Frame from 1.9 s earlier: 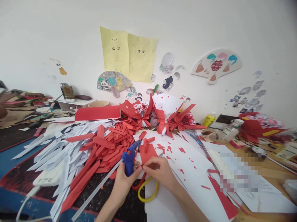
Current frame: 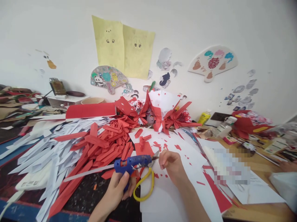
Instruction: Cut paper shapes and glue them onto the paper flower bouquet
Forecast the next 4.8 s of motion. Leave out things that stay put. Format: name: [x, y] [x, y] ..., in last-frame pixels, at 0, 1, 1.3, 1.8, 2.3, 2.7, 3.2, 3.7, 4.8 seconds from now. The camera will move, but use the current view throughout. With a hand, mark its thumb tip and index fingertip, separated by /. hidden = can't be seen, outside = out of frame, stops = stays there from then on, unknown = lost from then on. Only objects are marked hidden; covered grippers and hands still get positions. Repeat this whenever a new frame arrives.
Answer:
blue hot glue gun: [131, 163] [136, 169] [137, 170] [137, 170] [137, 170] [137, 170] [136, 170] [133, 169] [138, 174]
small red paper cutout: [160, 157] [164, 168] [165, 169] [165, 169] [165, 169] [165, 169] [166, 169] [163, 166] [169, 172]
left hand: [129, 170]/[135, 179] [132, 177]/[134, 194] [132, 177]/[136, 189] [131, 177]/[136, 185] [131, 177]/[137, 184] [131, 176]/[136, 183] [131, 176]/[136, 185] [128, 176]/[132, 189] [133, 179]/[137, 186]
right hand: [164, 162]/[162, 165] [162, 170]/[163, 170] [160, 170]/[162, 170] [163, 170]/[163, 170] [162, 170]/[164, 171] [162, 171]/[165, 172] [162, 171]/[164, 172] [164, 165]/[163, 170] [183, 180]/[168, 181]

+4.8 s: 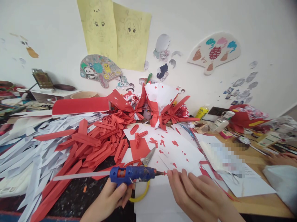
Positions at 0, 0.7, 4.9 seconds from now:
right hand: [181, 183]/[164, 183] [178, 187]/[166, 180] [209, 134]/[204, 132]

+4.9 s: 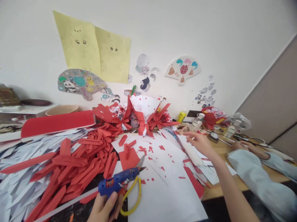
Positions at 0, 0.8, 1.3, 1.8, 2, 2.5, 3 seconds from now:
small red paper cutout: hidden hidden [170, 156] [145, 161] [145, 163] stops
right hand: [186, 137]/[183, 135] [177, 163]/[175, 165] [173, 158]/[171, 160] [147, 161]/[147, 166] [147, 163]/[147, 168] [148, 165]/[148, 170] [148, 165]/[148, 170]

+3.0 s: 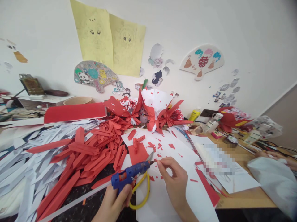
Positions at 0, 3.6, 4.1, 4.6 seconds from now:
blue hot glue gun: [129, 174] hidden hidden [125, 170]
right hand: [159, 162]/[159, 167] [166, 97]/[168, 97] [167, 97]/[169, 95] [178, 151]/[174, 148]

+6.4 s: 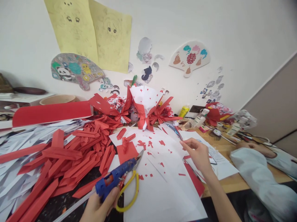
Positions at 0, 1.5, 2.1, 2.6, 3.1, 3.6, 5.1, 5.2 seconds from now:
blue hot glue gun: [114, 178] [117, 177] [108, 173] [104, 169] [104, 170] [108, 170] [116, 184] [116, 184]
small red paper cutout: hidden hidden hidden [123, 184] [123, 185] [124, 187] [144, 166] [144, 166]
left hand: [117, 185]/[117, 196] [120, 186]/[115, 202] [122, 185]/[117, 188] [123, 181]/[119, 181] [122, 181]/[117, 181] [122, 183]/[120, 181] [113, 194]/[117, 200] [114, 193]/[116, 201]
right hand: [181, 142]/[183, 146] [166, 160]/[161, 154] [151, 179]/[148, 167] [138, 190]/[139, 177] [137, 191]/[138, 179] [126, 188]/[124, 192] [147, 170]/[146, 170] [148, 170]/[146, 170]

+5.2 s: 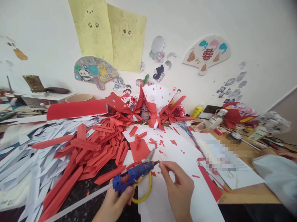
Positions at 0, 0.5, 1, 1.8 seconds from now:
left hand: [130, 184]/[132, 191] [130, 184]/[130, 196] [131, 184]/[130, 194] [132, 185]/[129, 199]

